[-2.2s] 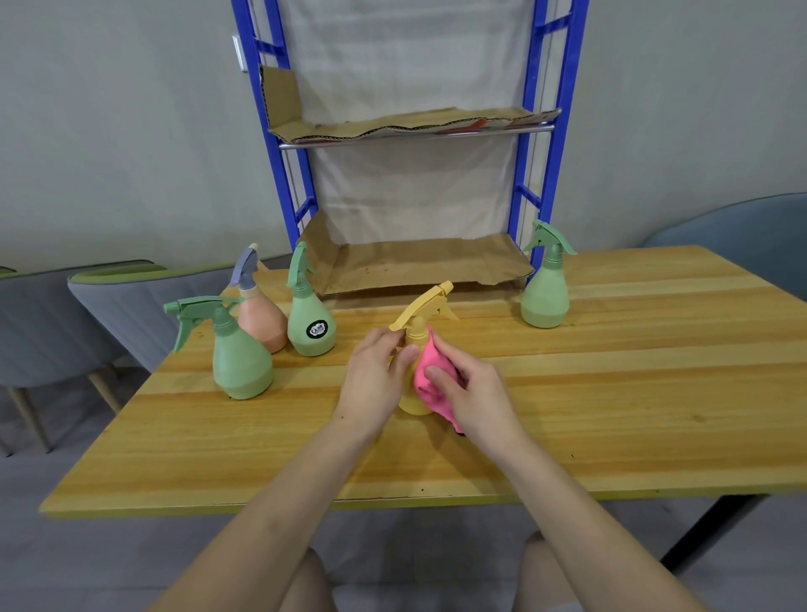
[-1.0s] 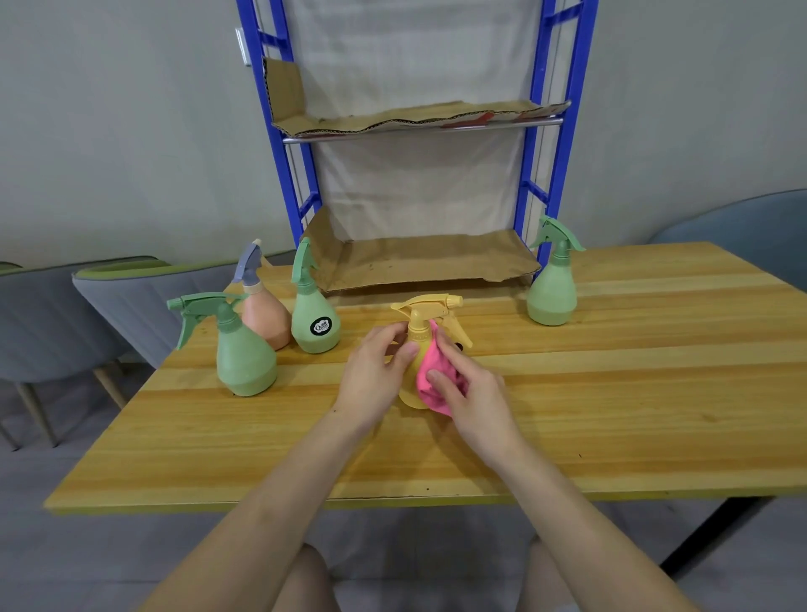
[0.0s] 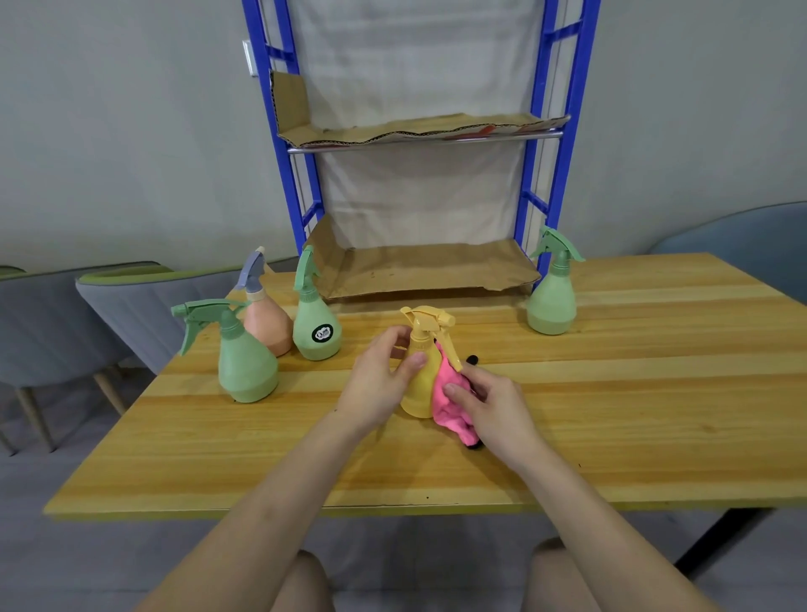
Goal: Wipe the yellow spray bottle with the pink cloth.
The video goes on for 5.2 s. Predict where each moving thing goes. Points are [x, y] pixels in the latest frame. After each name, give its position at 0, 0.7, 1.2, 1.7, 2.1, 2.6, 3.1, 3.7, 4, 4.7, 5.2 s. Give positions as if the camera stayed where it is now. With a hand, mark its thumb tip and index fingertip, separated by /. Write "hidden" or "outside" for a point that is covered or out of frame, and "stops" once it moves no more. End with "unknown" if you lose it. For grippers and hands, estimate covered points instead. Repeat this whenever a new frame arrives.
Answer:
yellow spray bottle: [421, 368] [418, 372] [416, 370] [419, 370] [417, 366] [412, 364] [408, 366] [380, 311] [380, 307] [388, 329] [402, 301]
pink cloth with black trim: [451, 397] [447, 393] [447, 394] [452, 398] [446, 394] [441, 401] [442, 405] [440, 347] [437, 352] [424, 367] [446, 339]
left hand: [423, 352]/[414, 330] [427, 359]/[413, 337] [416, 359]/[409, 339] [417, 351]/[408, 340] [413, 355]/[404, 338] [411, 349]/[407, 342] [420, 352]/[409, 348] [355, 294]/[372, 289] [357, 271]/[375, 279] [361, 282]/[379, 297] [375, 255]/[362, 252]
right hand: [447, 385]/[445, 360] [440, 364]/[431, 339] [442, 361]/[433, 342] [450, 374]/[438, 353] [443, 369]/[434, 348] [439, 381]/[430, 362] [443, 385]/[432, 370] [447, 334]/[446, 301] [437, 324]/[435, 290] [431, 339]/[433, 321] [467, 298]/[451, 287]

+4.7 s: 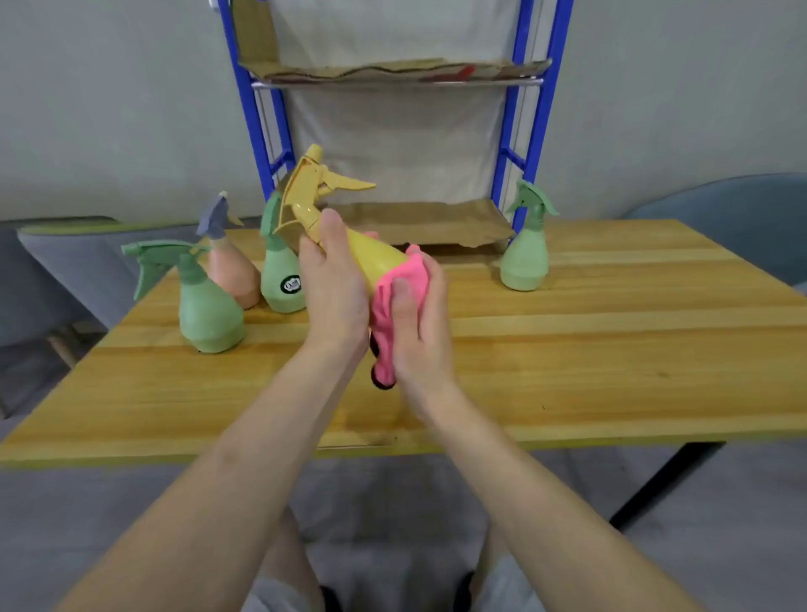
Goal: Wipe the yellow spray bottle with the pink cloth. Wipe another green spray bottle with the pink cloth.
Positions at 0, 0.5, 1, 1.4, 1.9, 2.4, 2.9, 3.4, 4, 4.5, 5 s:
yellow spray bottle: [353, 250] [372, 223] [373, 249] [377, 241] [385, 243] [404, 235] [512, 279] [559, 268] [552, 262] stops
pink cloth with black trim: [393, 307] [417, 279] [415, 298] [409, 296] [415, 286] [453, 317] [595, 293] [652, 305] [487, 285] [365, 252] [390, 252]
green spray bottle with round black sticker: [281, 262] [281, 262] [281, 262] [281, 262] [281, 262] [281, 262] [281, 262] [281, 262] [281, 262] [281, 262] [300, 269]
left hand: [329, 215]/[348, 234] [344, 186]/[330, 188] [355, 214]/[359, 216] [371, 218]/[383, 237] [377, 214]/[383, 231] [421, 224]/[385, 206] [520, 278]/[495, 254] [574, 272]/[538, 248] [399, 273]/[390, 257] [289, 253]/[262, 236] [290, 242]/[280, 234]
right hand: [401, 276]/[404, 262] [439, 233]/[423, 227] [439, 241]/[418, 236] [425, 258]/[425, 231] [416, 267]/[432, 226] [460, 277]/[440, 289] [603, 262]/[598, 253] [667, 277]/[659, 264] [491, 257]/[487, 241] [367, 220]/[359, 206] [392, 223]/[385, 211]

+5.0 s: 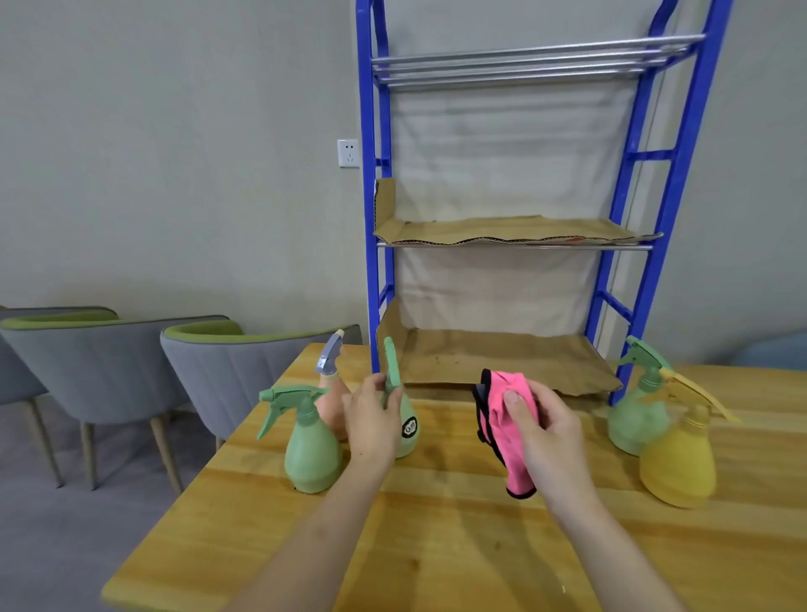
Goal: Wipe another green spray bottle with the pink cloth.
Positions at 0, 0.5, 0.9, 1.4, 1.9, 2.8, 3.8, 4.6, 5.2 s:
pink cloth with black trim: [507, 425] [515, 395] [518, 402] [514, 412] [494, 429] [486, 437] [532, 461] [541, 463] [553, 473]
green spray bottle with round black sticker: [400, 410] [477, 471] [472, 475] [475, 484] [472, 495] stops
left hand: [396, 386]/[386, 376] [484, 447]/[462, 433] [441, 408]/[435, 385] [451, 410]/[452, 397] [437, 425]/[443, 414] [431, 418]/[433, 418] [437, 419]/[444, 420] stops
right hand: [509, 393]/[504, 382] [506, 380]/[506, 365] [510, 372]/[501, 363] [498, 365]/[487, 374] [456, 411]/[462, 394] [433, 410]/[447, 423] [478, 426]/[479, 427] [484, 428]/[487, 432] [504, 433]/[495, 427]

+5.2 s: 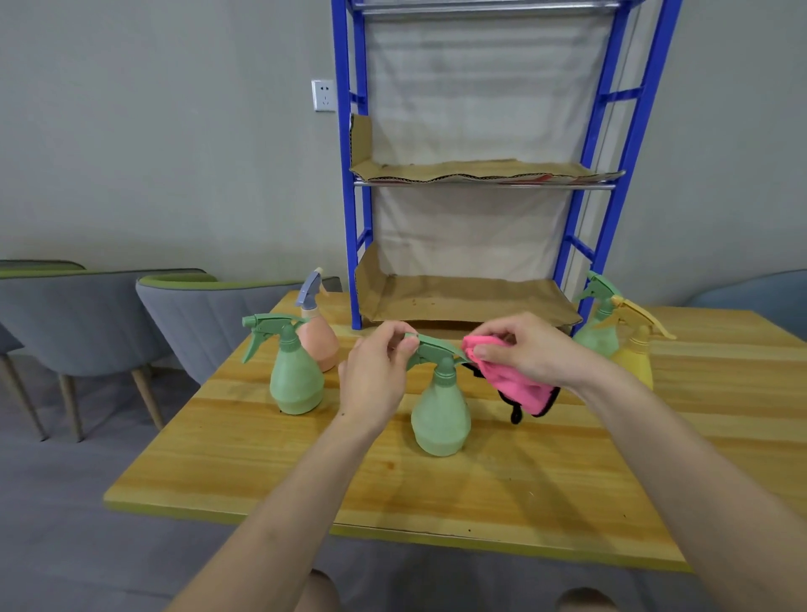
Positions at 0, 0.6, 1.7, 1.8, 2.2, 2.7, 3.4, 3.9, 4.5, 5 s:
pink cloth with black trim: [511, 379] [455, 356] [448, 358] [446, 356] [447, 358] [444, 359] [457, 362] [456, 361] [463, 364] [468, 366]
right hand: [469, 347]/[461, 344] [442, 363]/[439, 339] [436, 361]/[429, 341] [427, 366]/[432, 344] [436, 370]/[432, 340] [433, 367]/[439, 345] [437, 354]/[439, 350] [429, 365]/[440, 351] [433, 372]/[450, 343] [435, 376]/[451, 351]

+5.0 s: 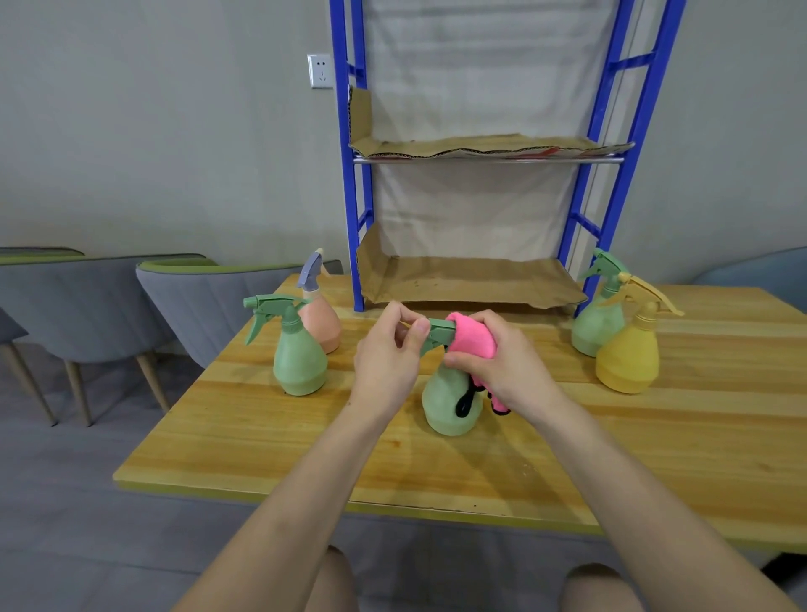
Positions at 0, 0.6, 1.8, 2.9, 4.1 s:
pink cloth with black trim: [473, 344] [486, 352] [460, 336] [502, 372] [470, 362]
left hand: [423, 319]/[420, 332] [422, 313]/[424, 321] [431, 318]/[428, 329] [460, 312]/[445, 300] [444, 323]/[459, 335]
right hand: [439, 354]/[456, 330] [459, 353]/[453, 324] [446, 348]/[458, 317] [493, 342]/[497, 325] [472, 333]/[470, 318]

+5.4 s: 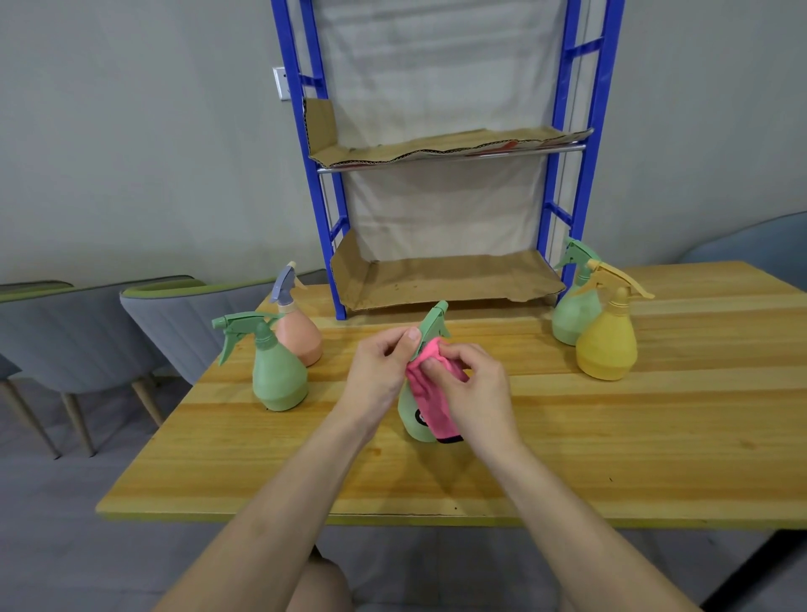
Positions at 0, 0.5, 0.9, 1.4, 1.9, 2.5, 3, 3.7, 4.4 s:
pink cloth with black trim: [434, 390] [434, 393] [446, 406] [462, 353] [460, 368] [478, 403] [434, 402] [441, 411] [453, 415]
left hand: [416, 327]/[435, 338] [415, 328]/[432, 342] [423, 320]/[431, 326] [414, 322]/[422, 328] [412, 323]/[421, 325] [423, 330]/[413, 313] [423, 346]/[422, 350] [412, 345]/[414, 354] [416, 355]/[415, 355]
right hand: [427, 361]/[428, 355] [428, 362]/[428, 353] [438, 374]/[432, 362] [472, 330]/[460, 315] [457, 336]/[456, 355] [470, 382]/[470, 361] [434, 373]/[434, 348] [436, 400]/[438, 367] [447, 410]/[445, 370]

